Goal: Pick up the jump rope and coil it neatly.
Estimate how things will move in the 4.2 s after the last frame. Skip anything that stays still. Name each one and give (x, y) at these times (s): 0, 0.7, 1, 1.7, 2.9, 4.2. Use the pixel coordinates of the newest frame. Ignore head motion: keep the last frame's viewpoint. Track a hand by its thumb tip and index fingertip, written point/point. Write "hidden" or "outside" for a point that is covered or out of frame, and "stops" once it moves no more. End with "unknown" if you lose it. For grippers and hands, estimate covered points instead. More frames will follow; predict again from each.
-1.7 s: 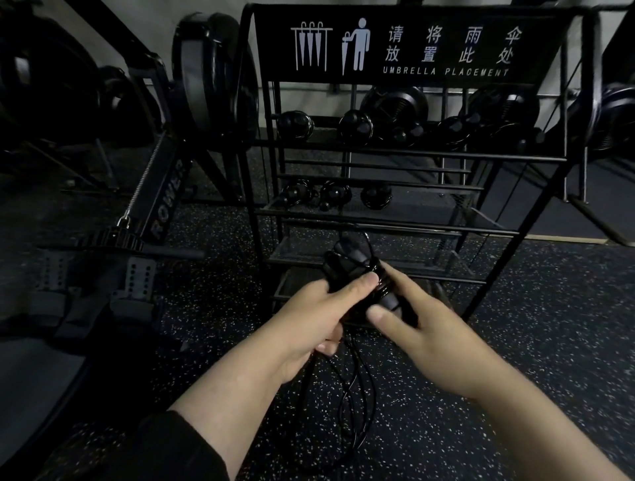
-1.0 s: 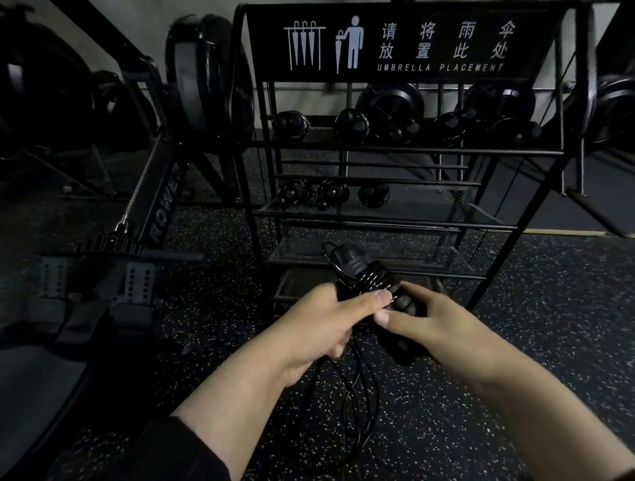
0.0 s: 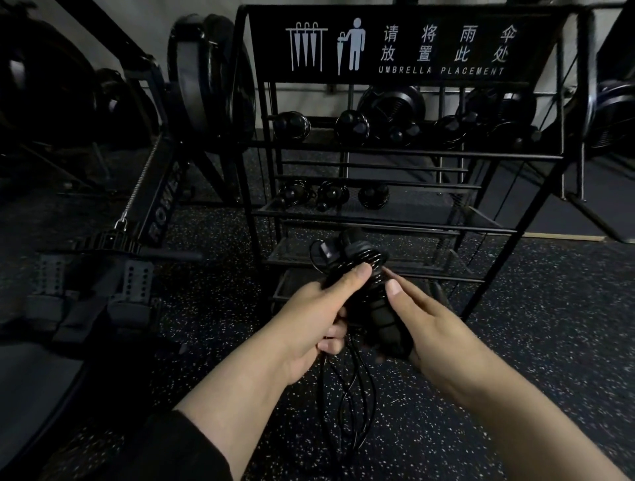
black jump rope: (369, 286) (390, 300) (385, 277) (379, 289) (398, 288) (406, 279)
left hand: (370, 268)/(369, 296) (388, 298)/(389, 306) (378, 280)/(364, 305) (378, 277)/(368, 309) (353, 300)/(356, 304) (392, 292)/(366, 234)
right hand: (388, 284)/(372, 263) (387, 289)/(367, 301) (367, 312)/(380, 265) (372, 303)/(375, 262) (373, 311)/(408, 263) (388, 284)/(427, 252)

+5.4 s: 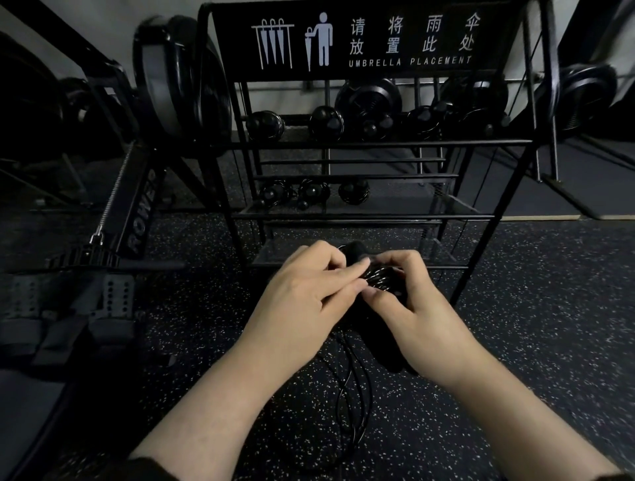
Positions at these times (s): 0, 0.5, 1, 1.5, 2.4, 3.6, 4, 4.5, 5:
black jump rope: (379, 286) (371, 284) (373, 289) (371, 285) (371, 277) (362, 281) (368, 270) stops
left hand: (357, 275)/(366, 254) (353, 276)/(364, 263) (360, 287)/(366, 274) (357, 283)/(355, 282) (352, 278)/(350, 287) (345, 283)/(339, 293) (355, 278)/(361, 287) (349, 266)/(354, 246) (346, 266)/(361, 249)
right hand: (367, 283)/(374, 262) (364, 285)/(370, 284) (366, 292)/(373, 276) (351, 305)/(369, 257) (358, 297)/(370, 254) (352, 304)/(359, 251) (359, 287)/(373, 235) (355, 288)/(369, 239) (350, 292)/(364, 239)

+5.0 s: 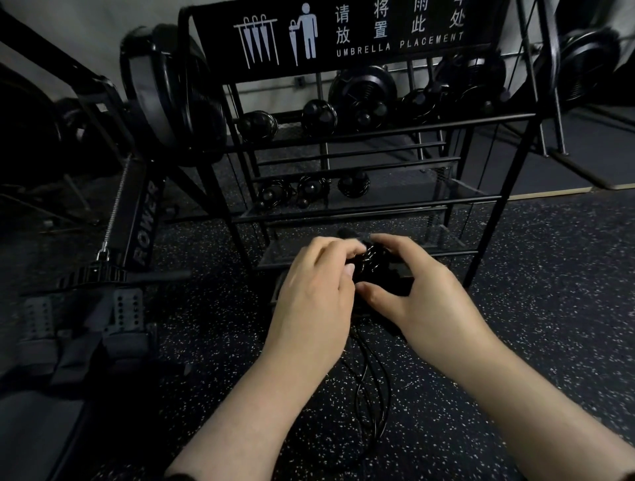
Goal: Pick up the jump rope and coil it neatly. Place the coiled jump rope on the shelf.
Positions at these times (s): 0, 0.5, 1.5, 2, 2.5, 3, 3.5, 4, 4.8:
black jump rope: (373, 266) (375, 269) (344, 282) (345, 281) (385, 225) (392, 177) (384, 181) stops
black jump rope: (359, 399) (359, 399) (359, 399) (359, 399) (359, 399) (359, 399) (359, 399) (359, 399) (312, 354)
left hand: (348, 262)/(363, 244) (352, 266)/(371, 249) (331, 245)/(343, 257) (319, 257)/(356, 266) (324, 222)/(332, 233) (314, 222)/(324, 224) (312, 232)/(320, 237) (307, 344)/(311, 349) (308, 392)/(306, 387)
right hand: (355, 288)/(365, 233) (361, 281)/(381, 259) (335, 311)/(342, 248) (365, 291)/(357, 273) (392, 237)/(394, 224) (393, 178)/(396, 179) (394, 171)/(390, 175) (364, 391)/(370, 400) (366, 428)/(357, 418)

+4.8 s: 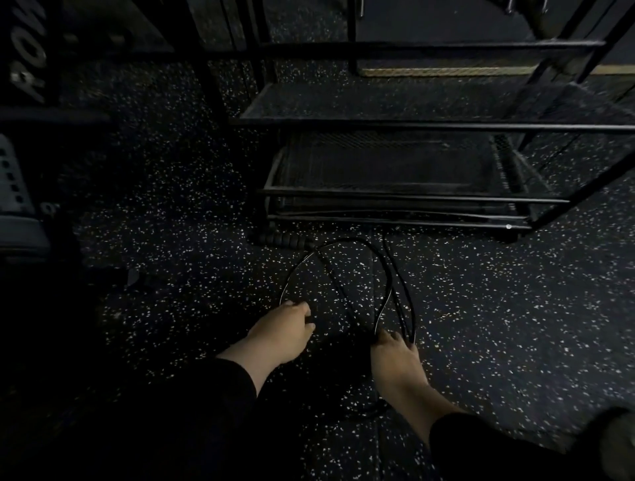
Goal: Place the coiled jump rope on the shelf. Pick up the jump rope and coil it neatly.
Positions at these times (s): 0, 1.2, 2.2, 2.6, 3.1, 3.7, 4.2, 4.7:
black jump rope: (347, 307) (415, 314) (418, 319) (409, 326) (403, 319) hidden hidden hidden
left hand: (313, 321)/(309, 311) (318, 262)/(318, 278) (354, 294)/(339, 268) (343, 295)/(330, 274) (343, 295)/(330, 271) (384, 220)/(370, 244) unknown
right hand: (385, 365)/(372, 349) (420, 287)/(415, 301) (409, 341)/(420, 355) (424, 313)/(414, 295) (425, 296)/(421, 281) (402, 255)/(388, 274) unknown

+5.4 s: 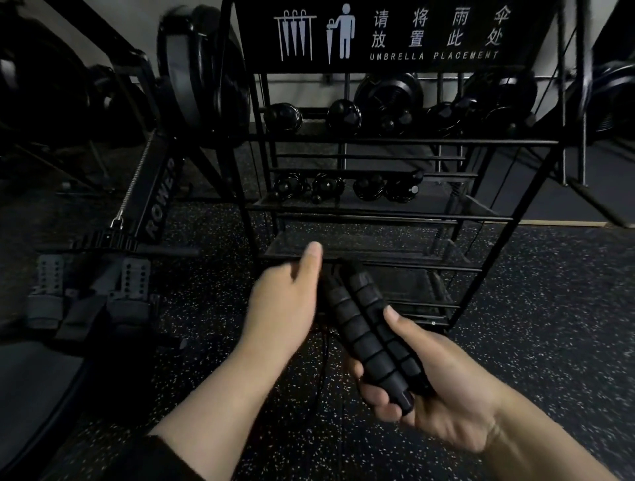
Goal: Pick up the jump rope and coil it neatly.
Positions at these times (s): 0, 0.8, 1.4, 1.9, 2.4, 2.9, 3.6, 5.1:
black jump rope: (371, 335) (390, 302) (355, 381) (344, 382) (395, 302) (392, 327) (384, 344) (357, 386)
left hand: (318, 244)/(323, 280) (354, 309)/(351, 332) (370, 358)/(357, 358) (368, 347)/(357, 356) (363, 300)/(365, 328) (365, 347)/(355, 365) (357, 323)/(380, 342) (375, 353)/(376, 351)
right hand: (377, 307)/(335, 333) (384, 314)/(377, 302) (345, 410)/(349, 389) (361, 408)/(346, 395) (407, 299)/(398, 308) (394, 335)/(415, 349) (409, 329)/(380, 365) (372, 408)/(368, 383)

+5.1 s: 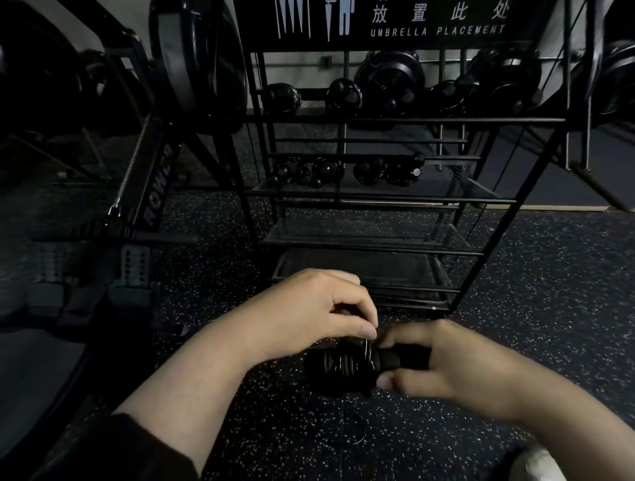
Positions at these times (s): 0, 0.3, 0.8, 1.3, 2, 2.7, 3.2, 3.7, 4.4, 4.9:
black jump rope: (359, 365) (366, 359) (392, 289) (411, 264) (372, 358) (396, 270) (407, 269) (402, 284) (378, 339) (407, 264)
left hand: (377, 332)/(378, 331) (390, 308)/(374, 327) (363, 300)/(372, 315) (383, 305)/(367, 325) (390, 348)/(380, 337) (369, 302)/(368, 319) (373, 286)/(373, 310) (370, 304)/(375, 302) (393, 282)/(380, 290) (370, 289)/(376, 296)
right hand: (375, 385)/(370, 362) (402, 376)/(403, 353) (438, 304)/(428, 310) (426, 267)/(422, 278) (386, 376)/(379, 353) (437, 290)/(413, 252) (428, 284)/(417, 257) (418, 299)/(411, 263) (424, 358)/(376, 303) (434, 287)/(425, 264)

